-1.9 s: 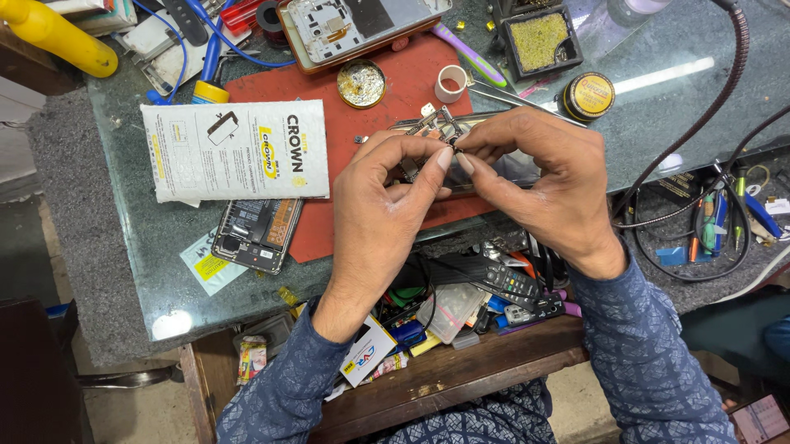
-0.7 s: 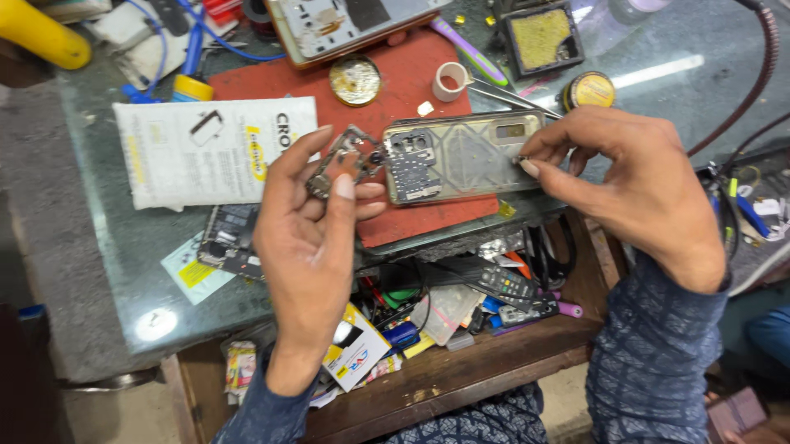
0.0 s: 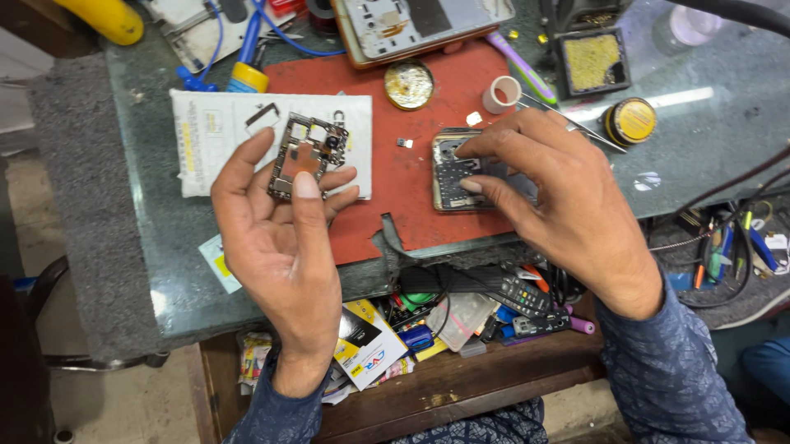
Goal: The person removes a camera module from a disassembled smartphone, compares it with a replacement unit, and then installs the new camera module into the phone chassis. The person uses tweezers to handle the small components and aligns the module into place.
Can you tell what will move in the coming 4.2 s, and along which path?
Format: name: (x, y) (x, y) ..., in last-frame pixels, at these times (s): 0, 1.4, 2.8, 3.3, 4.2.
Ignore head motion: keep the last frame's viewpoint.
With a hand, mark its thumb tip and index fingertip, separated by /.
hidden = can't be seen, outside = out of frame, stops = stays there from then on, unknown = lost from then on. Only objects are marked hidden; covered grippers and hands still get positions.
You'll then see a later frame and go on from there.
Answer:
phone motherboard with copper shield: (307, 155) (360, 224) (416, 237) (417, 245) (430, 247)
small camera module with connector: (405, 143) (450, 169) (430, 209) (430, 214) (422, 216)
left hand: (308, 180)/(269, 136) (362, 228)/(358, 206) (394, 263)/(397, 203) (393, 265)/(403, 211) (394, 259)/(392, 199)
right hand: (469, 188)/(467, 149) (431, 207)/(427, 187) (421, 256)/(420, 241) (420, 257)/(417, 246) (451, 235)/(453, 204)

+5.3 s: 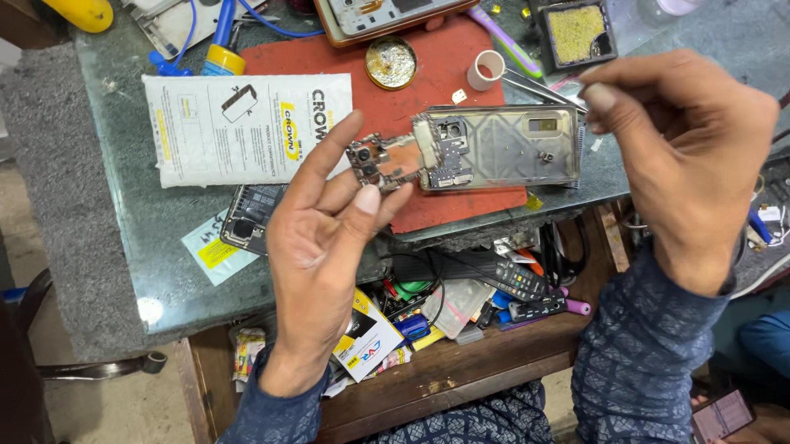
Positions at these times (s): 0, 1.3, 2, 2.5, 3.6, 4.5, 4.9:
phone motherboard with copper shield: (394, 158) (426, 157) (425, 158) (427, 160) (440, 162) stops
small camera module with connector: (368, 170) (403, 165) (405, 165) (408, 166) hidden hidden hidden
left hand: (373, 193)/(354, 117) (397, 189)/(392, 127) (399, 192)/(395, 131) (401, 193)/(394, 134) (408, 196)/(407, 145) stops
right hand: (589, 89)/(590, 81) (436, 191)/(430, 169) (436, 171)/(431, 150) (437, 174)/(442, 155) (430, 193)/(430, 176) stops

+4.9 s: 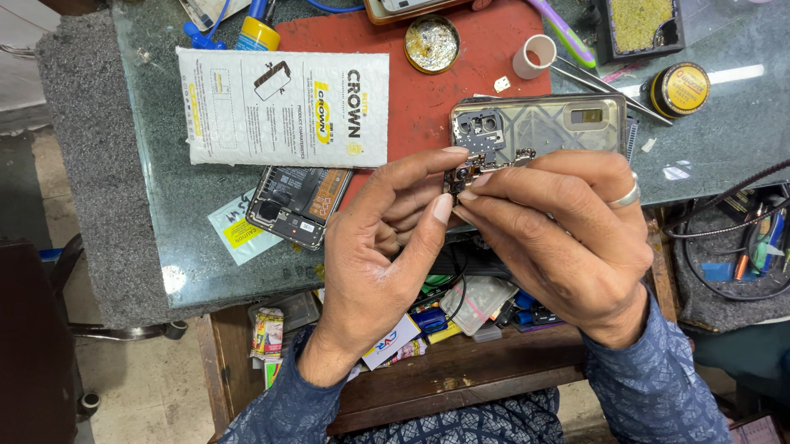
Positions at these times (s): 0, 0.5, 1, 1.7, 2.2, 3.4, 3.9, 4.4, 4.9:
phone motherboard with copper shield: (484, 176) (483, 180) (474, 184) (482, 194) (491, 193) (485, 192) (489, 201) (489, 192) (484, 198)
left hand: (445, 206)/(448, 154) (445, 208)/(446, 156) (438, 210)/(440, 155) (446, 226)/(453, 165) (455, 222)/(462, 169) (438, 209)/(439, 151) (438, 210)/(398, 152) (452, 225)/(387, 121) (435, 216)/(422, 152)
right hand: (472, 208)/(473, 191) (468, 210)/(472, 193) (461, 210)/(467, 194) (470, 216)/(476, 205) (482, 217)/(487, 203) (469, 233)/(510, 159) (485, 235)/(523, 172) (488, 222)/(523, 169) (486, 231)/(521, 182)

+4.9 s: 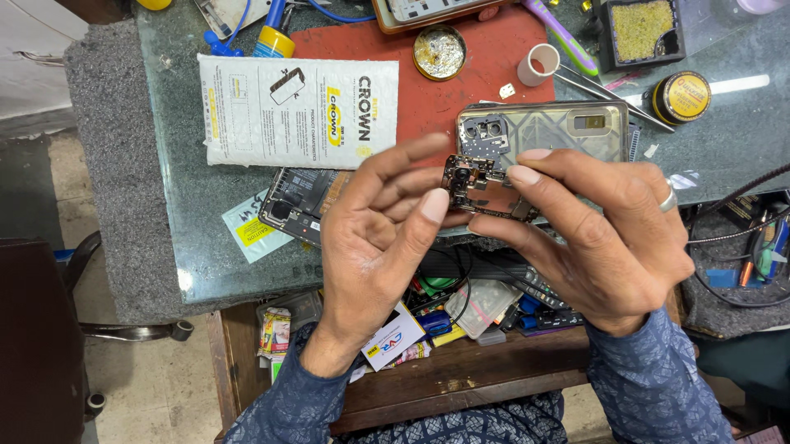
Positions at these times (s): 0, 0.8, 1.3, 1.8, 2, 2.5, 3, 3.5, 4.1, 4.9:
phone motherboard with copper shield: (488, 189) (487, 195) (485, 200) (508, 204) (504, 208) (411, 162) (376, 132) (365, 96) (349, 103) (322, 60)
small camera module with connector: (459, 187) (458, 195) (454, 200) (421, 181) (408, 174) (374, 155) (341, 119) (333, 83) (319, 90) (287, 50)
black motherboard cover with graphite flap: (484, 138) (484, 138) (484, 138) (484, 138) (484, 138) (484, 138) (475, 139) (466, 120) (463, 122) (571, 104)
left hand: (441, 206)/(429, 147) (435, 206)/(386, 175) (431, 203)/(427, 190) (459, 216)/(445, 212) (476, 221)/(458, 197) (406, 177)/(387, 137) (362, 138)/(361, 110) (351, 101)/(351, 76) (331, 106)/(332, 84) (309, 67)/(299, 33)
right hand: (490, 222)/(522, 172) (484, 228)/(524, 173) (479, 231)/(518, 174) (507, 211)/(509, 188) (511, 210)/(514, 196) (582, 136)/(587, 104) (494, 153)/(497, 75) (482, 118)/(466, 29) (472, 108)/(486, 35) (605, 24)/(595, 8)

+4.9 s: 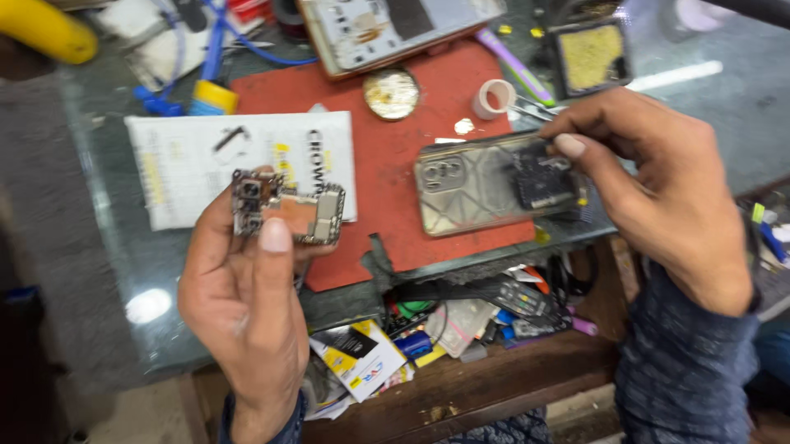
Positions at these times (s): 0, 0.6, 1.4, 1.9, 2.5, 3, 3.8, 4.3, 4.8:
phone motherboard with copper shield: (289, 210) (356, 181) (568, 104) (563, 106) (625, 75) (654, 67) (615, 107) (557, 199) (549, 274)
black motherboard cover with graphite flap: (541, 178) (538, 158) (546, 174) stops
white Crown packaging pouch: (242, 169) (242, 169) (266, 148) (273, 224) (135, 105) (154, 82) (179, 50) stops
open phone chassis with battery: (244, 255) (244, 255) (244, 255) (244, 255) (244, 255) (244, 255) (244, 255) (278, 213) (292, 234)
left hand: (276, 226)/(262, 182) (351, 203)/(306, 144) (361, 204)/(369, 42) (289, 315)/(272, 127) (125, 94)/outside unknown
right hand: (567, 145)/(556, 128) (550, 119)/(547, 92) (608, 110)/(602, 82) (601, 114)/(604, 84) (671, 90)/(666, 74) (705, 80)/(696, 68) (669, 110)/(673, 91) (604, 217)/(611, 176) (603, 292)/(603, 255)

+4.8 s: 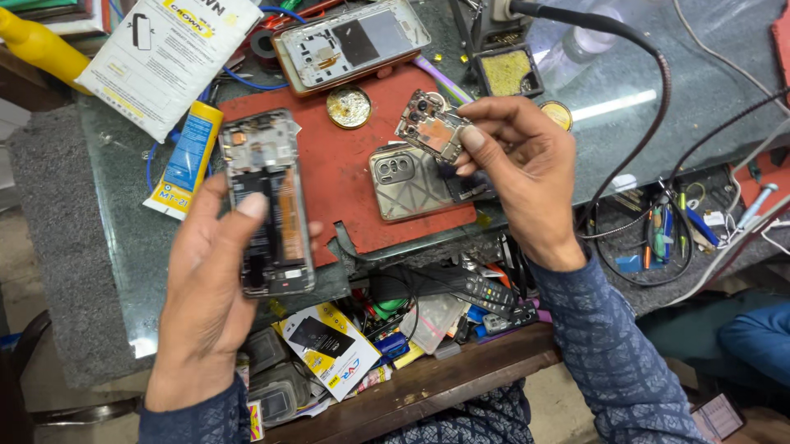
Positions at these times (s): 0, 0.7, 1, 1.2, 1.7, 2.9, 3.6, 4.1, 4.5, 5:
phone motherboard with copper shield: (433, 128) (407, 159) (398, 176) (386, 195) (386, 200) (385, 214) (379, 215) (372, 214) stops
open phone chassis with battery: (268, 203) (367, 223) (385, 244) (389, 244) (389, 242) (398, 253) (397, 250) (394, 248) stops
left hand: (269, 205)/(263, 171) (357, 244)/(334, 197) (381, 264)/(352, 205) (384, 266)/(356, 204) (382, 261)/(353, 200) (380, 261)/(352, 225) (377, 255)/(347, 221) (374, 250)/(344, 217) (374, 254)/(326, 193) (376, 252)/(332, 193)
right hand: (470, 134)/(467, 110) (440, 164)/(440, 142) (434, 179)/(431, 156) (425, 193)/(421, 175) (420, 200)/(416, 181) (423, 207)/(419, 188) (416, 206)/(411, 187) (408, 207)/(406, 191) stops

